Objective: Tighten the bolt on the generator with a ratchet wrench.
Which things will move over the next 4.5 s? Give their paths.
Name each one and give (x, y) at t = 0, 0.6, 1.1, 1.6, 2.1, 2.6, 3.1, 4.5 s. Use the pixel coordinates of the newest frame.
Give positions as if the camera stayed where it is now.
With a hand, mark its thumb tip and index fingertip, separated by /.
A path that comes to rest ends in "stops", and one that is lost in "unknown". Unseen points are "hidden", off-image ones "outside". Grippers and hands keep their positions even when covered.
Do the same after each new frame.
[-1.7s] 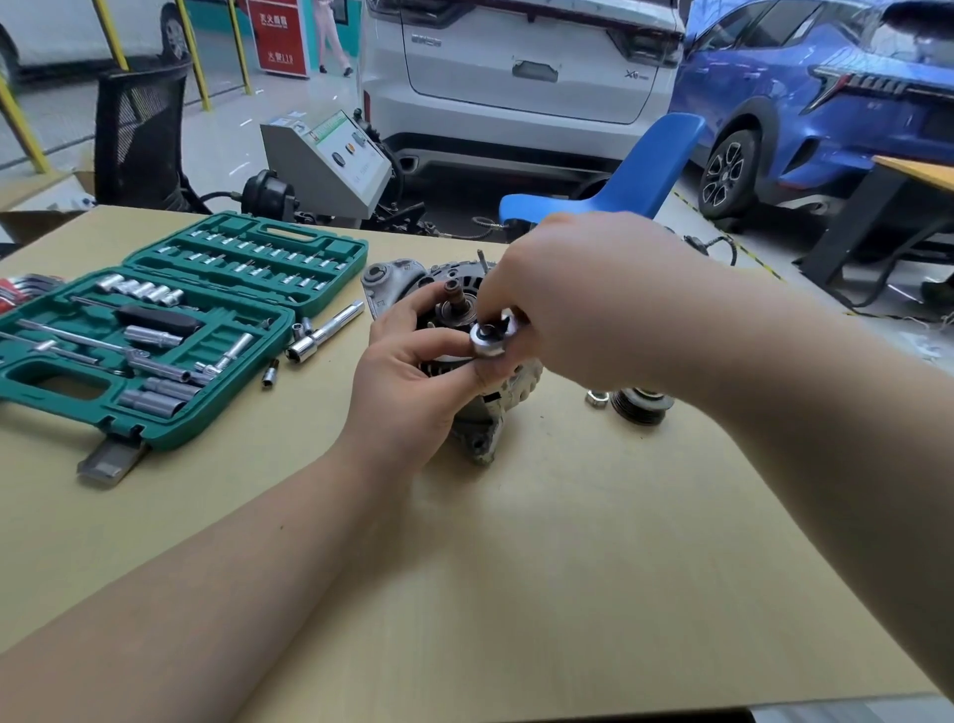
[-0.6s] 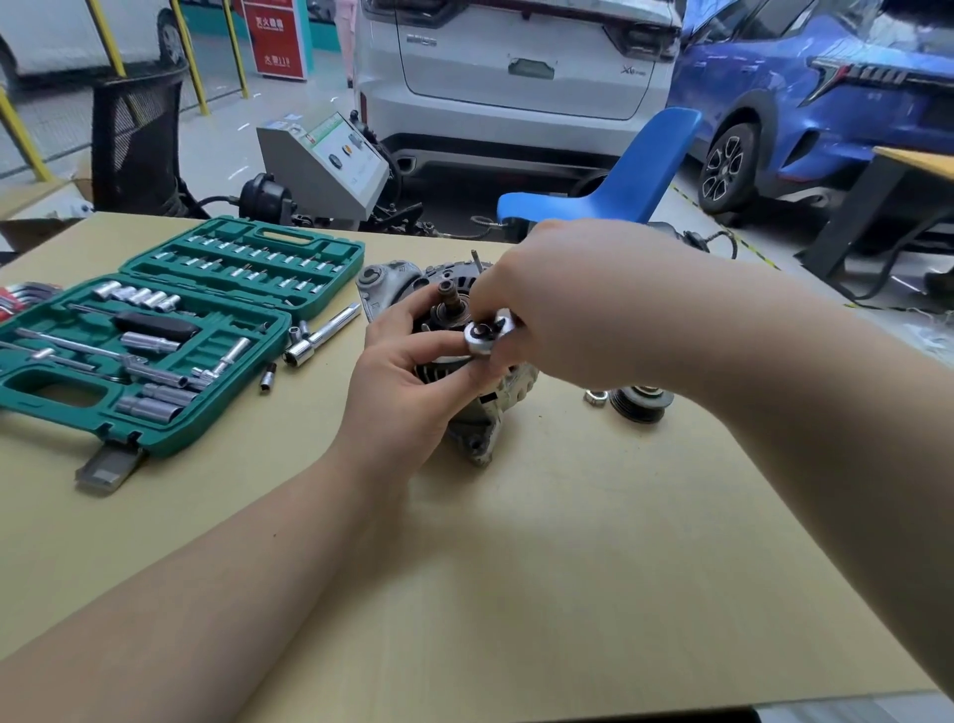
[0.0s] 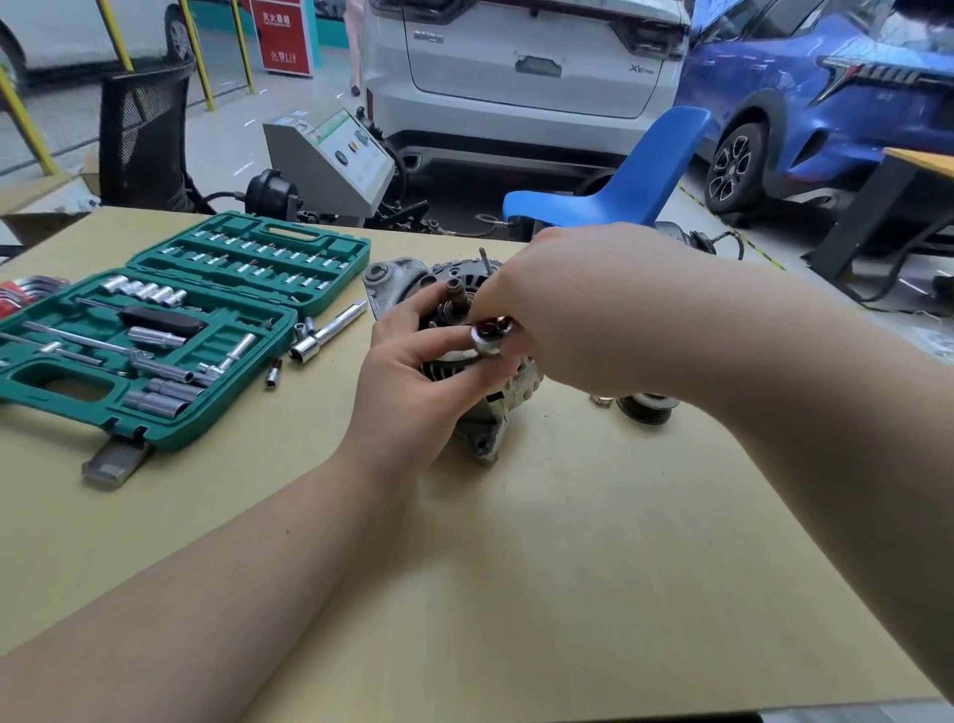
left hand: (512, 361)/(503, 334) (508, 358)/(502, 341) (511, 356)/(506, 339) (513, 357)/(503, 338) (506, 356)/(499, 344) (510, 355)/(501, 333) (508, 361)/(499, 359) (511, 357)/(500, 340)
right hand: (518, 336)/(509, 329) (507, 331)/(515, 318) (505, 335)/(507, 322) (505, 333)/(519, 323) (490, 335)/(484, 323) (502, 334)/(488, 324) (483, 342)/(532, 323) (498, 335)/(524, 330)

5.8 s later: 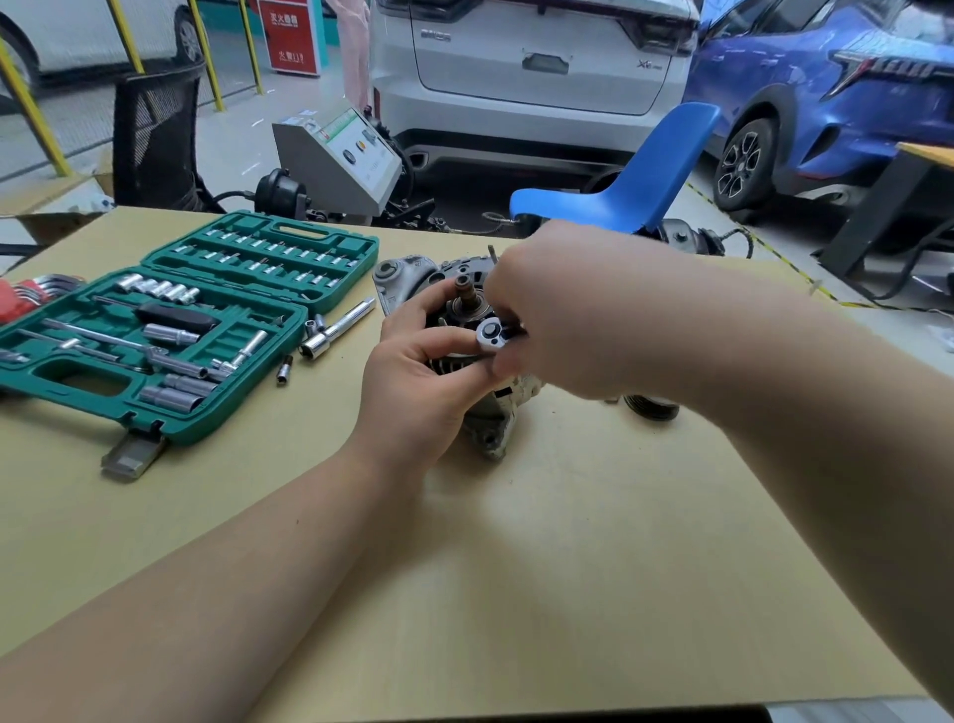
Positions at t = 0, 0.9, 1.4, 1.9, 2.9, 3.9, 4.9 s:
right hand: (504, 341)/(532, 326) (492, 344)/(535, 332) (497, 338)/(513, 323) (527, 324)/(495, 324) (537, 319)/(554, 316) (543, 316)/(551, 315) (515, 341)/(539, 327)

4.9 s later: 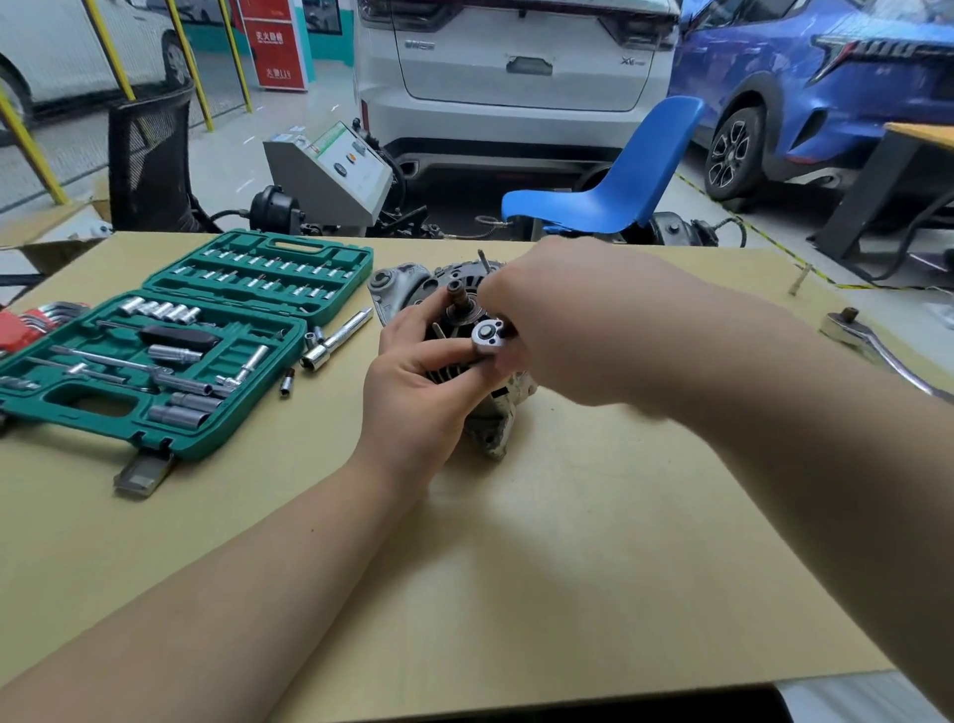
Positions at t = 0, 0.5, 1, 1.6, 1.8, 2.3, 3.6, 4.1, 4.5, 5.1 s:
right hand: (508, 342)/(529, 327) (486, 341)/(516, 344) (533, 328)/(548, 326) (550, 314)/(544, 326) (498, 345)/(537, 335) (510, 331)/(546, 319) (483, 348)/(529, 342) (489, 336)/(533, 337) (493, 345)/(543, 325) (490, 341)/(539, 319)

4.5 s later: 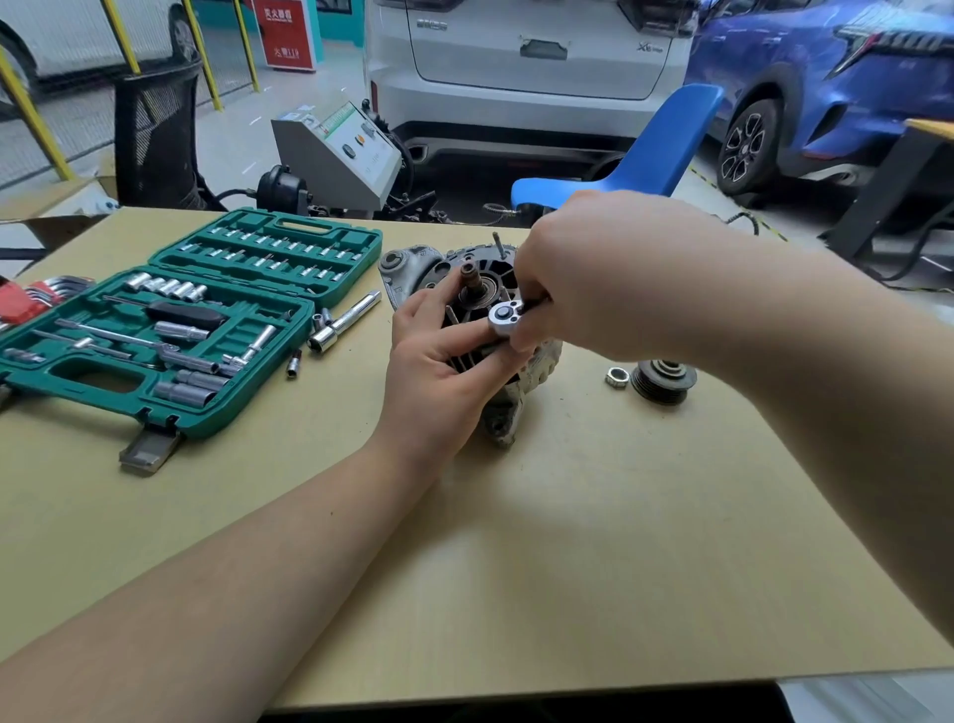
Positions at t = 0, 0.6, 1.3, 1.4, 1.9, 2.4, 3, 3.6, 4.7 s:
left hand: (524, 344)/(520, 319) (526, 344)/(516, 324) (529, 343)/(523, 322) (525, 345)/(521, 319) (527, 345)/(522, 319) (474, 356)/(508, 311) (522, 349)/(513, 314) stops
right hand: (507, 329)/(560, 309) (504, 325)/(556, 303) (516, 319)/(536, 308) (517, 315)/(536, 305) (519, 313)/(526, 306) (501, 318)/(563, 307) (503, 328)/(528, 311) (512, 319)/(523, 308) (524, 321)/(527, 311)

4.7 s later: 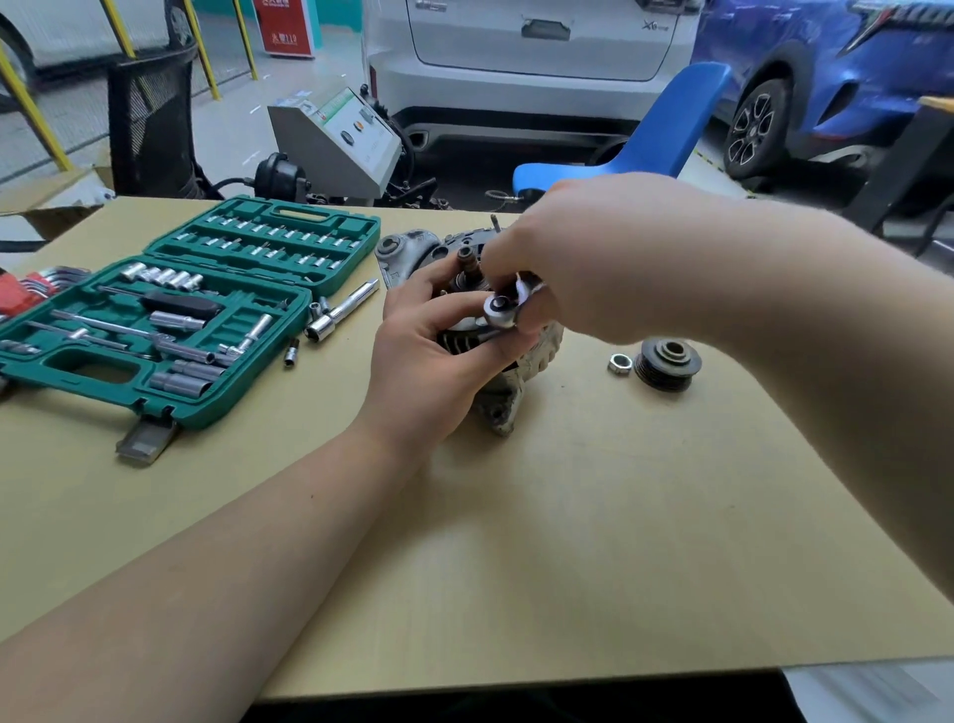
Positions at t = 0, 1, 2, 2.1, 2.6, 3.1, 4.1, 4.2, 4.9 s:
right hand: (523, 305)/(526, 296) (518, 301)/(538, 289) (510, 298)/(554, 295) (515, 307)/(552, 295) (494, 327)/(539, 304) (479, 334)/(522, 310) (515, 308)/(530, 289) (529, 295)/(505, 294) (515, 323)/(507, 300)

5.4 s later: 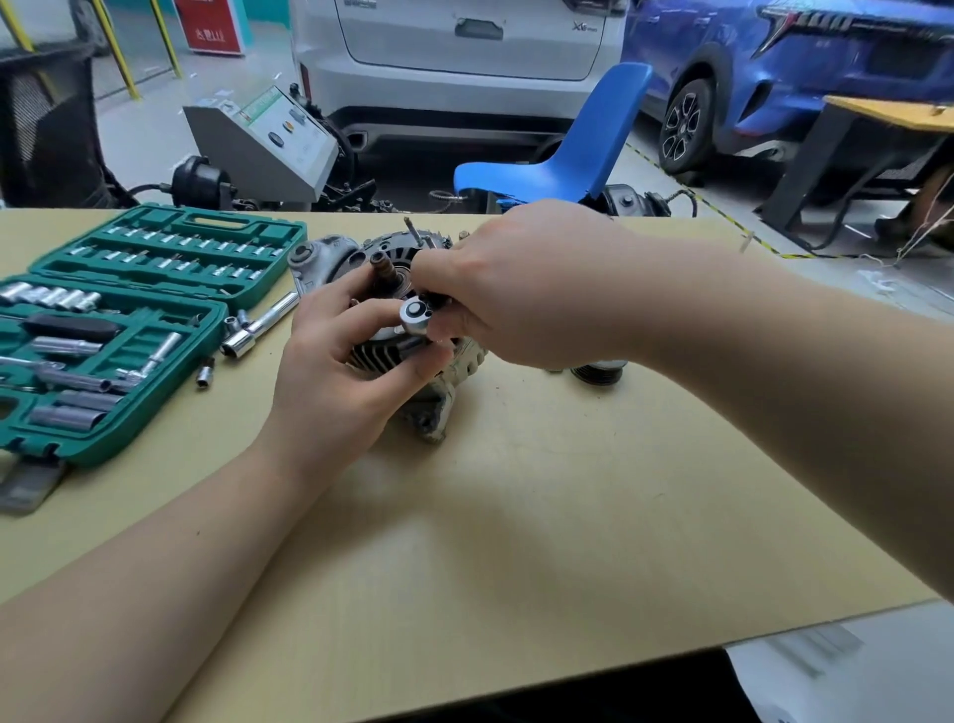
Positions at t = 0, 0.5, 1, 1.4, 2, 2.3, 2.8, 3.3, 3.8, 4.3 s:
ratchet wrench with dark handle: (419, 313) (414, 314) (416, 313) (415, 314) (404, 315) (393, 312) (395, 314) (421, 311) (448, 303) (536, 224)
left hand: (439, 346)/(434, 309) (434, 354)/(425, 296) (427, 352)/(362, 237) (442, 367)/(385, 236) (450, 351)/(372, 237) (440, 359)/(377, 232) (390, 371)/(386, 228) (413, 373)/(371, 248) (432, 364)/(356, 255) (415, 365)/(364, 241)
right hand: (423, 309)/(456, 293) (438, 306)/(460, 302) (418, 309)/(462, 302) (424, 316)/(462, 309) (431, 318)/(454, 315) (419, 334)/(445, 325) (413, 320)/(450, 318) (464, 316)/(474, 321) (480, 322)/(495, 319) (488, 224)/(488, 229)

